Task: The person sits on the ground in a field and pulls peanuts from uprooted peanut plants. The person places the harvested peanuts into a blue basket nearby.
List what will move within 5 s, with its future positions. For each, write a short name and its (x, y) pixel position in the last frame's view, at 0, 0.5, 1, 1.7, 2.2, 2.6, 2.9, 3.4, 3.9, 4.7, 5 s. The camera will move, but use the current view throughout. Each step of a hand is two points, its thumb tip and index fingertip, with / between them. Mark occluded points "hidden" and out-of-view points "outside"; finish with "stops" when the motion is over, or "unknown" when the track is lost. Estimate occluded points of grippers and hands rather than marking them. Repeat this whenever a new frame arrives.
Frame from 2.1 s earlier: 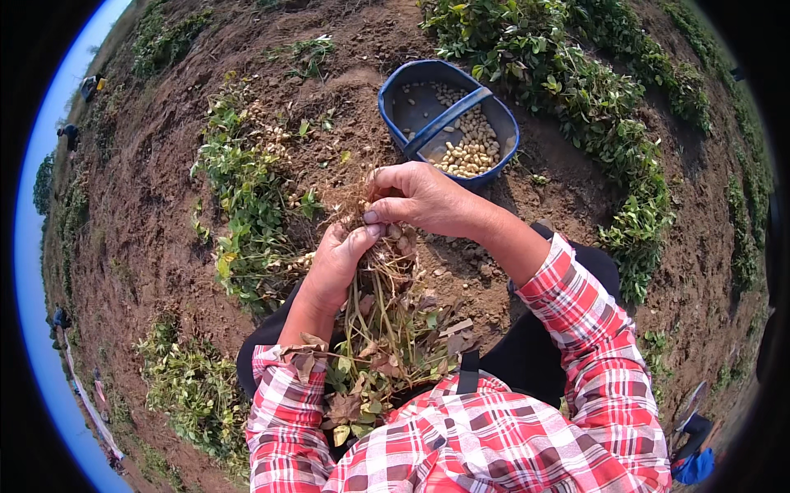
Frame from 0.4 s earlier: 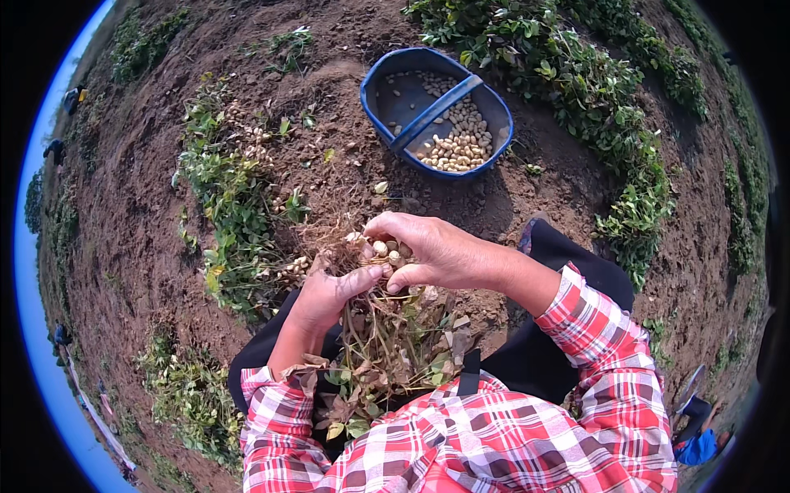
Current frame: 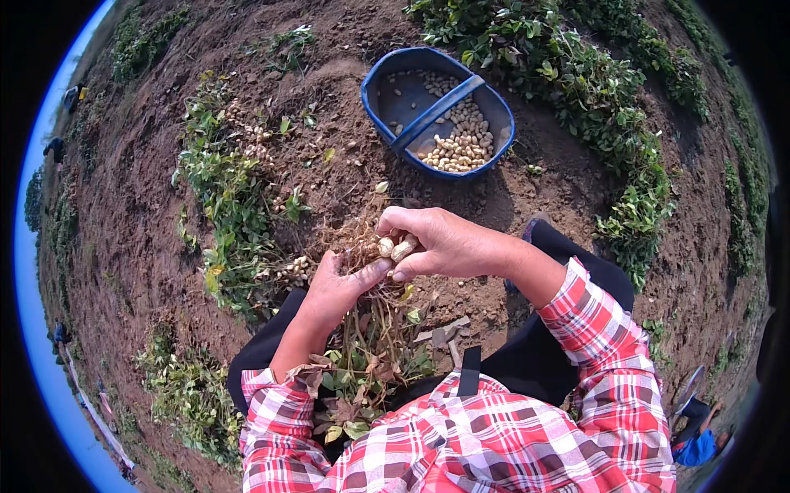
peanut plant with withered brown leaves: (368, 323) (369, 323) (368, 324) (367, 325) (372, 323) (377, 325) (382, 330) (371, 320) (368, 328) (354, 331) (362, 326)
left hand: (386, 263)/(384, 245) (385, 259)/(384, 249) (387, 262)/(387, 249) (388, 260)/(388, 251) (381, 252)/(383, 242) (380, 247)/(384, 248) (395, 269)/(395, 266) (352, 248)/(360, 261) (367, 264)/(362, 263) (300, 267)/(296, 272) (318, 259)/(312, 265)
right hand: (396, 279)/(388, 243) (371, 226)/(387, 248) (369, 232)/(384, 254) (370, 236)/(381, 257) (364, 215)/(377, 223) (363, 201)/(383, 219) (396, 177)/(407, 196) (416, 141)/(428, 128) (387, 247)/(391, 236) (422, 171)/(422, 142) (371, 296)/(368, 264)

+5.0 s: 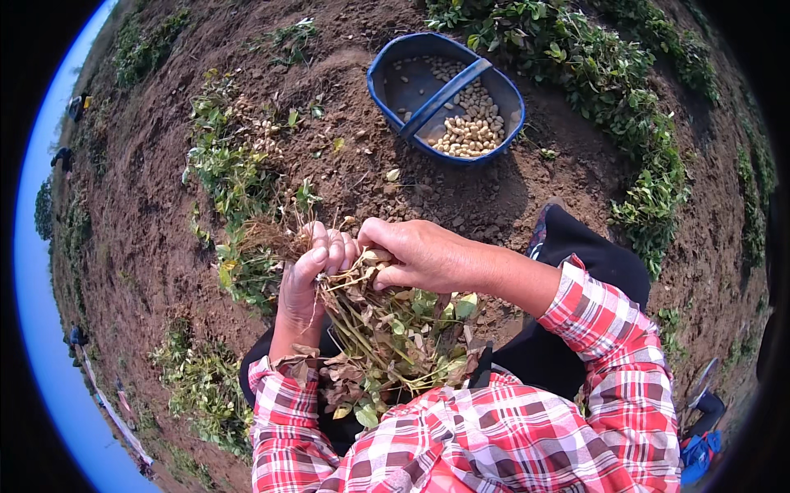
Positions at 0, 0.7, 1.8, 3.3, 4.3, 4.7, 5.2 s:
peanut plant with withered brown leaves: (370, 316) (376, 319) (374, 336) (151, 420) hidden hidden hidden
leafy green peanut plant with many pods: (251, 274) (251, 274) (251, 274) (251, 274) (271, 253) (376, 262) (394, 275)
left hand: (325, 248)/(319, 255) (378, 248)/(377, 238) (421, 268)/(419, 258) (182, 364)/(155, 347) (263, 243)/(253, 234) (344, 234)/(350, 224) (405, 260)/(390, 237)
right hand: (380, 285)/(376, 252) (376, 220)/(382, 234) (456, 121)/(458, 123) (452, 160)/(435, 130) (389, 262)/(373, 231) (380, 281)/(385, 240) (418, 306)/(434, 278)

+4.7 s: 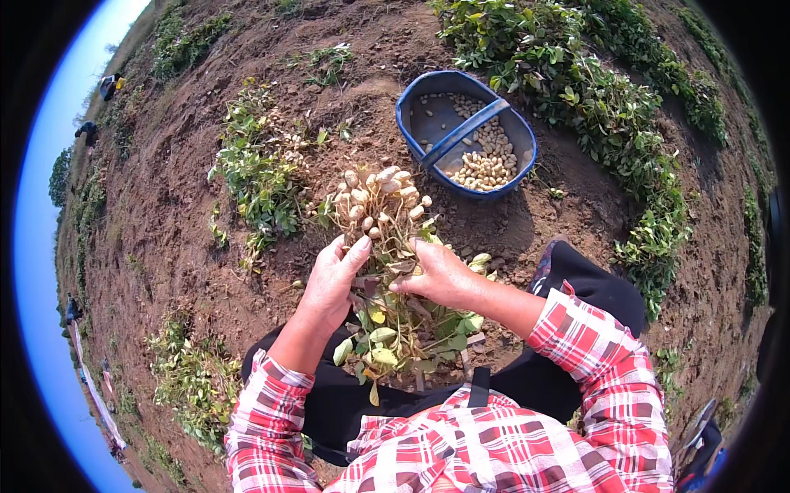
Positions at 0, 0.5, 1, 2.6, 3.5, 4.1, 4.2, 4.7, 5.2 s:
leafy green peanut plant with many pods: (389, 271) (403, 284) (394, 286) (392, 293) stops
left hand: (364, 241)/(369, 235) (416, 274)/(403, 254) (413, 280)/(406, 258) (417, 292)/(412, 271) (408, 289)/(407, 274) (403, 272)/(393, 263) (409, 273)/(393, 258) (411, 279)/(406, 268) (421, 284)/(412, 267)
right hand: (391, 290)/(399, 255) (423, 318)/(440, 295) (422, 276)/(427, 263) (407, 277)/(413, 264) (398, 283)/(394, 282) (431, 236)/(433, 220) (447, 201)/(446, 181) (407, 276)/(404, 265) (413, 271)/(412, 260)

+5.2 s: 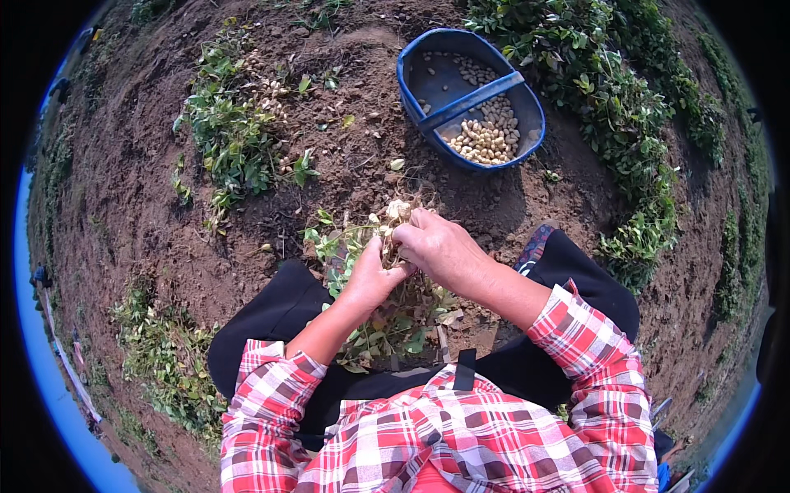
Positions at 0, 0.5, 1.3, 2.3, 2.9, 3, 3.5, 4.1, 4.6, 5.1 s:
leafy green peanut plant with many pods: (385, 279) (371, 275) (374, 262) (364, 252) (367, 242) (367, 241) (369, 248) (367, 233) (361, 234) (372, 244)
left hand: (412, 264)/(401, 244) (393, 258)/(377, 242) (407, 265)/(386, 246) (410, 275)/(400, 266) (403, 271)/(398, 253) (401, 272)/(401, 254) (399, 267)/(402, 258) (387, 270)/(396, 266) (390, 272)/(393, 258) (403, 280)/(397, 273)
right hand: (407, 252)/(407, 241) (400, 280)/(404, 269) (466, 172)/(468, 144) (446, 163)/(456, 161) (423, 243)/(423, 234) (419, 228)/(423, 221) (410, 273)/(407, 254) (485, 148)/(483, 129) (421, 269)/(416, 258) (426, 272)/(422, 263)

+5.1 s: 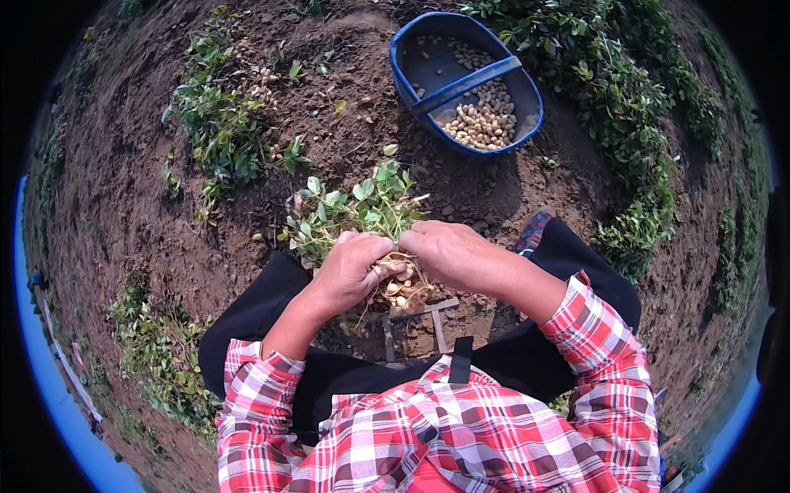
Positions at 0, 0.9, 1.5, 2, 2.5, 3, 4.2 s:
leafy green peanut plant with many pods: (364, 232) (363, 240) (334, 226) (333, 230) (322, 234) (324, 230) (384, 270)
left hand: (397, 268)/(391, 262) (406, 270)/(398, 265) (387, 244)/(378, 245) (385, 244)/(377, 246) (378, 232)/(369, 236) (381, 230)/(370, 229) (318, 191)/(349, 188)
right hand: (421, 260)/(417, 251) (430, 242)/(432, 239) (421, 246)/(413, 229) (412, 232)/(415, 222) (390, 280)/(400, 261) (390, 257)/(395, 256) (382, 291)/(381, 253)

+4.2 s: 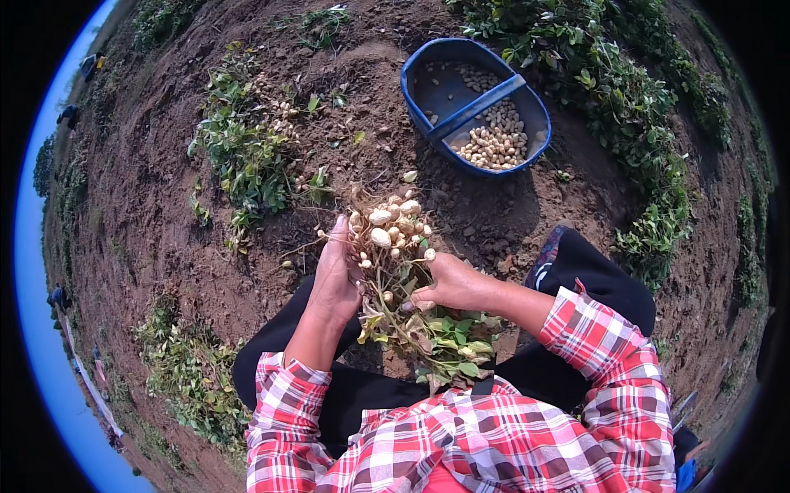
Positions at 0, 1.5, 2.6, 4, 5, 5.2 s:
leafy green peanut plant with many pods: (405, 290) (411, 302) (407, 311) (403, 306) stops
left hand: (340, 219)/(369, 215) (399, 304)/(398, 255) (394, 303)/(394, 255) (394, 282)/(391, 252) (397, 278)/(397, 251) (392, 273)/(394, 249)
right hand: (403, 309)/(402, 275) (436, 244)/(422, 230) (464, 203)/(466, 199) (441, 264)/(444, 262) (425, 246)/(421, 237) (432, 236)/(436, 230)

